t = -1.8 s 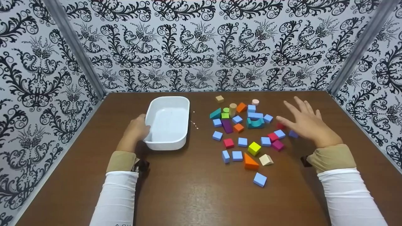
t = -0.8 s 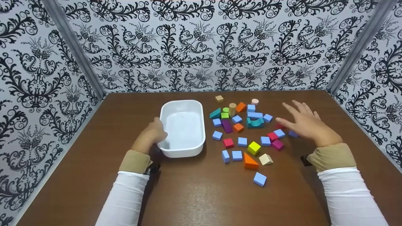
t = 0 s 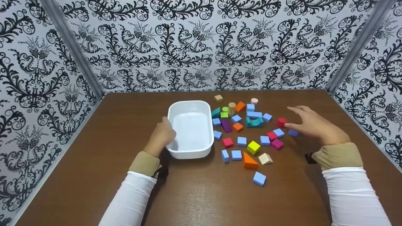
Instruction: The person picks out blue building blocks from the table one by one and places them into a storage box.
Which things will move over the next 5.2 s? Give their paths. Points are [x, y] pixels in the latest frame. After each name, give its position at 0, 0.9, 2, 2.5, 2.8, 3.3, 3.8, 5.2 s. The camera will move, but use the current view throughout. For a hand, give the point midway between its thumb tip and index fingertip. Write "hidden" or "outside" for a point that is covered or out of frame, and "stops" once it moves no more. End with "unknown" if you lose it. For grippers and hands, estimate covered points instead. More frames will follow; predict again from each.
blue square block: [293, 132] [292, 132] [286, 125] [255, 122] [234, 122] [204, 128] [188, 141] [190, 144]
right hand: [288, 118] [291, 135] [283, 128] [253, 125] [231, 125] [201, 130] [185, 142] [188, 144]

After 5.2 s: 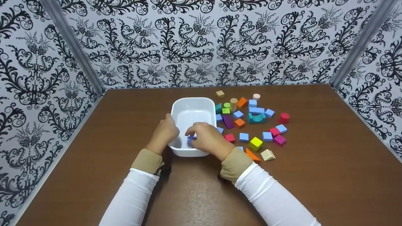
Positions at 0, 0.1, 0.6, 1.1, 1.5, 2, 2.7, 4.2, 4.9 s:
blue square block: [220, 130] [220, 130] [220, 130] [220, 130] [220, 130] [220, 130] hidden [213, 115] [192, 133]
right hand: [189, 141] [189, 141] [190, 142] [190, 141] [199, 124] [225, 121] [214, 132] [210, 117] [190, 135]

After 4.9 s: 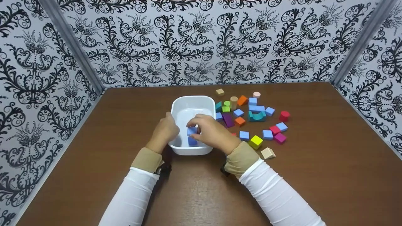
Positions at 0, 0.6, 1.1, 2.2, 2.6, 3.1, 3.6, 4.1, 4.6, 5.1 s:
blue square block: [192, 131] [198, 131] [199, 136] stops
right hand: [190, 134] [198, 132] [198, 138] [197, 139] [197, 139] [197, 139] [200, 120] [219, 118] [215, 119] [216, 122]

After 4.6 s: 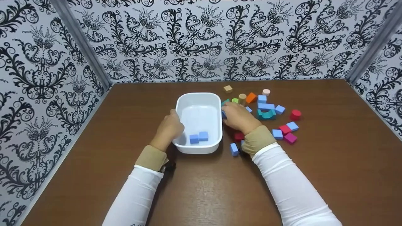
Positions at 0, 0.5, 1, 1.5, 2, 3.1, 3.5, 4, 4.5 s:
blue square block: [224, 114] [224, 117] [225, 117] [231, 113] [231, 106] [205, 120] [202, 126] stops
right hand: [222, 117] [224, 121] [224, 122] [230, 114] [229, 108] [202, 123] [199, 128] stops

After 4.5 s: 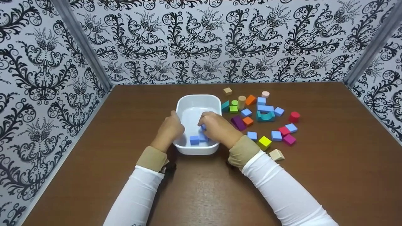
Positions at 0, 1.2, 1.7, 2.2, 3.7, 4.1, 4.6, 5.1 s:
right hand: [202, 130] [204, 131] [200, 129] [199, 123] [248, 111] [243, 115] [241, 116] [243, 118]

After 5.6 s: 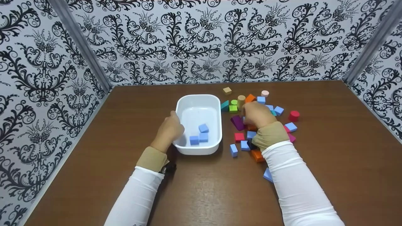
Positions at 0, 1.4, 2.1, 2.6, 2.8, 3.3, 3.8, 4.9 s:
blue square block: [244, 119] [240, 111] [228, 113] [219, 109] [211, 112] [198, 124] [203, 128] [203, 128]
right hand: [247, 122] [241, 112] [227, 114] [217, 113] [209, 116] [197, 127] [204, 128] [205, 128]

